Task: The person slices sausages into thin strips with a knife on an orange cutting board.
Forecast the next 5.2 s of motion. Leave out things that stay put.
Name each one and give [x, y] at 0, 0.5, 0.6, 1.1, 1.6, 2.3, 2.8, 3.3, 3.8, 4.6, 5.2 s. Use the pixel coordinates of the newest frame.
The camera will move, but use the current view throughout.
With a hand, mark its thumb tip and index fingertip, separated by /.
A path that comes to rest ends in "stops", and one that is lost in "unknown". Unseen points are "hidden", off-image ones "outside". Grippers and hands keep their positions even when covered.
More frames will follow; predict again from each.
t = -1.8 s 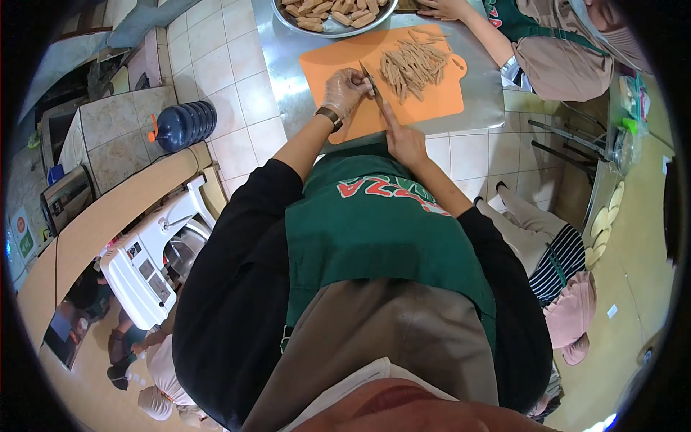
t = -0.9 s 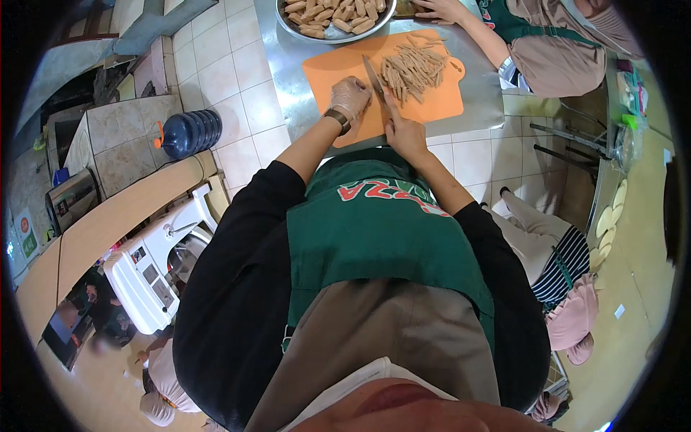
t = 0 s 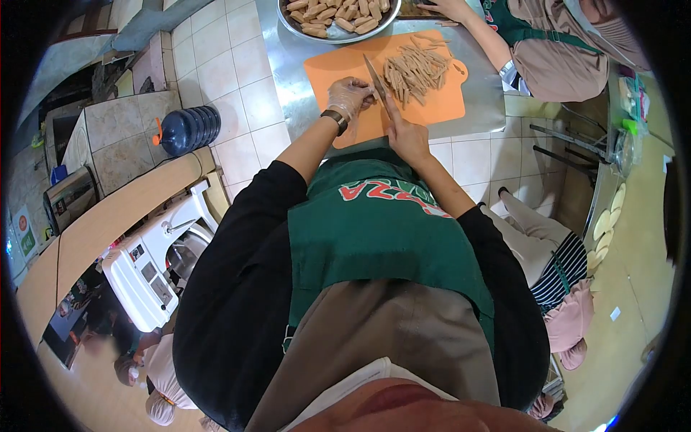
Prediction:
kitchen knife: [379, 86] [379, 87] [379, 87] [378, 90] [378, 92] [374, 83] [377, 101] [374, 92] [367, 89] [364, 89] [362, 87]
tan sausage: [371, 94] [373, 93] [373, 92] [372, 93] [373, 93] [370, 90] [371, 92] [358, 90] [364, 92] [361, 91] [359, 89]
left hand: [374, 87]/[370, 87] [376, 87]/[371, 87] [378, 86]/[372, 87] [376, 88]/[370, 87] [375, 88]/[369, 87] [375, 91]/[368, 88] [368, 91]/[363, 85] [364, 94]/[357, 88] stops
right hand: [391, 129]/[392, 94] [389, 129]/[391, 95] [391, 128]/[392, 94] [391, 130]/[389, 98] [390, 129]/[390, 99] [385, 123]/[385, 90] [394, 143]/[392, 110] [390, 131]/[386, 101] [383, 128]/[376, 96] [382, 128]/[375, 96] [377, 126]/[372, 93]

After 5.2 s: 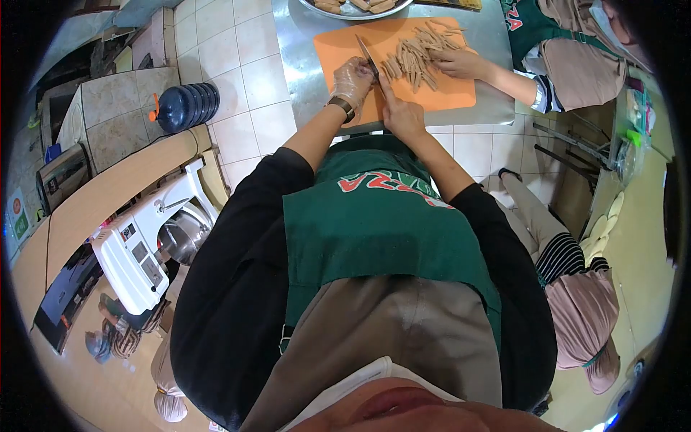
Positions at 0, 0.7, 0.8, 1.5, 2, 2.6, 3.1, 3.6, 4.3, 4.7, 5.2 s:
kitchen knife: [374, 67] [377, 94] [378, 91] [389, 75] [383, 73] [382, 74] [385, 76] [377, 70] [378, 74] [387, 96] [386, 90]
left hand: [371, 72]/[368, 66] [382, 73]/[388, 64] [379, 74]/[385, 64] [372, 85]/[373, 78] [375, 88]/[376, 80] [379, 84]/[377, 80] [377, 83]/[375, 79] [375, 82]/[373, 80] [375, 82]/[373, 79] [388, 62]/[394, 58] [389, 66]/[390, 60]
right hand: [386, 108]/[384, 74] [389, 124]/[385, 93] [388, 122]/[383, 90] [403, 118]/[403, 83] [395, 115]/[395, 81] [393, 117]/[394, 84] [396, 117]/[397, 85] [389, 112]/[388, 79] [388, 113]/[388, 81] [401, 130]/[397, 101] [404, 125]/[397, 94]

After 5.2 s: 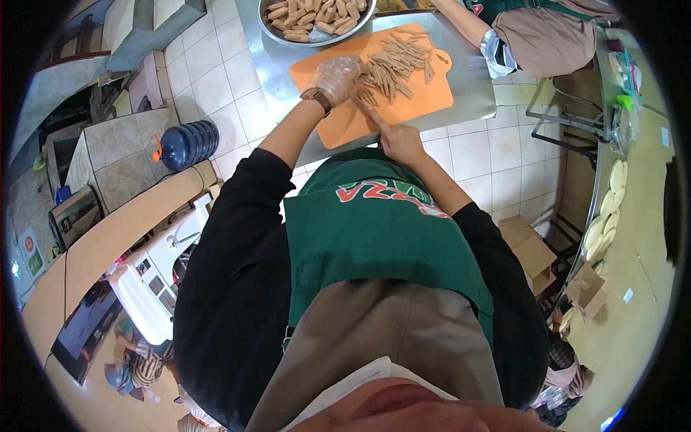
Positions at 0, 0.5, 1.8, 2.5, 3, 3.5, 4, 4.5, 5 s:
kitchen knife: [361, 105] [361, 98] [346, 89] [347, 94] [368, 92] [419, 93] [365, 89] [370, 84] [381, 75]
tan sausage: hidden hidden hidden hidden hidden hidden hidden [322, 0] [355, 88]
left hand: [359, 82]/[360, 76] [351, 101]/[351, 97] [347, 98]/[346, 96] [346, 99]/[345, 97] [351, 93]/[353, 88] [392, 89]/[402, 82] [333, 17]/[330, 12] [332, 3]/outside [363, 93]/[360, 86]
right hand: [384, 135]/[371, 107] [385, 133]/[375, 105] [368, 123]/[357, 95] [370, 128]/[358, 99] [386, 125]/[381, 96] [422, 131]/[430, 104] [391, 124]/[379, 93] [393, 120]/[385, 87] [397, 110]/[392, 81]

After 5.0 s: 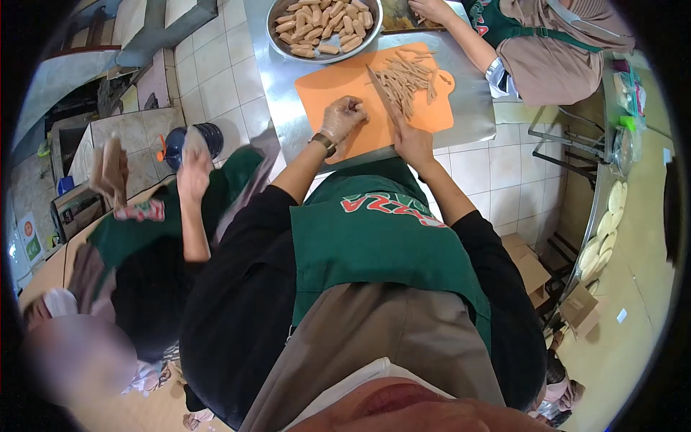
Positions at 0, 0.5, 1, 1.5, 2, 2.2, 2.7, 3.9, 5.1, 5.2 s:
kitchen knife: [383, 95] [369, 107] [369, 108] [364, 105] [371, 119] [372, 118] [365, 105] [367, 100] [368, 117] [365, 115]
right hand: [397, 131]/[394, 102] [383, 149]/[381, 117] [383, 150]/[382, 117] [380, 145]/[376, 112] [386, 155]/[383, 127] [387, 153]/[384, 125] [379, 141]/[375, 112] [379, 138]/[378, 106] [388, 155]/[378, 124] [385, 152]/[376, 122]

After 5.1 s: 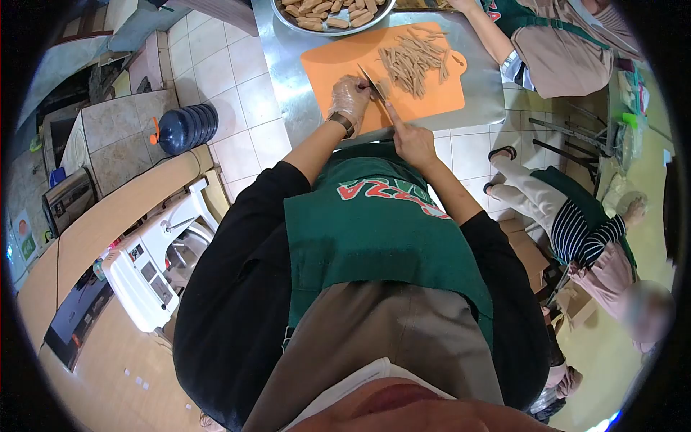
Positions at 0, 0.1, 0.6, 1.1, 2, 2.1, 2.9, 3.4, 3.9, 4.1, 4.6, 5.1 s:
kitchen knife: [379, 94] [376, 92] [376, 92] [379, 93] [381, 112] [376, 117] [381, 92] [381, 87] [388, 93] stops
tan sausage: [371, 91] [370, 90] [369, 91] [369, 95] hidden hidden [363, 99] [367, 103] [386, 93] [380, 85] [376, 86] [374, 86]
left hand: [365, 88]/[367, 89] [363, 88]/[366, 89] [367, 91]/[365, 88] [364, 93]/[364, 91] [392, 90]/[396, 85] [386, 95]/[388, 90] [365, 108]/[365, 97] [371, 113]/[372, 106] [384, 107]/[387, 100] [381, 91]/[380, 87] [373, 88]/[375, 86] [373, 87]/[372, 85]
right hand: [398, 134]/[391, 102] [396, 131]/[388, 99] [394, 130]/[388, 100] [396, 136]/[394, 101] [390, 135]/[383, 106] [386, 137]/[378, 111] [399, 129]/[394, 100] [397, 123]/[393, 92] [402, 132]/[400, 100] stops

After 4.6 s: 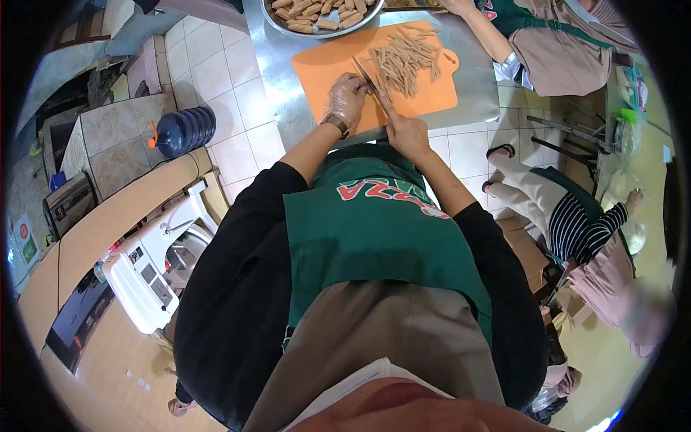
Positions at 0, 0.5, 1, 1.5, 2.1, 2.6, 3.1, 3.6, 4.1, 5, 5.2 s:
kitchen knife: [373, 87] [377, 89] [371, 87] [368, 84] [382, 95] [376, 87] [375, 86] [366, 90] [365, 88] [363, 89] [358, 86]
tan sausage: [367, 86] [365, 86] [364, 84] [363, 85] [356, 77] [351, 86] [361, 89] stops
left hand: [364, 88]/[366, 86] [364, 87]/[363, 86] [364, 87]/[362, 85] [363, 88]/[362, 86] [356, 79]/[357, 74] [358, 86]/[351, 81] [364, 96]/[367, 91] [361, 93]/[359, 90] stops
right hand: [391, 123]/[385, 93] [396, 127]/[389, 96] [391, 122]/[384, 92] [389, 120]/[381, 90] [397, 126]/[393, 98] [390, 126]/[386, 92] [393, 125]/[389, 93] [388, 127]/[381, 95] [389, 124]/[380, 96] [387, 123]/[377, 95] [381, 117]/[371, 90]

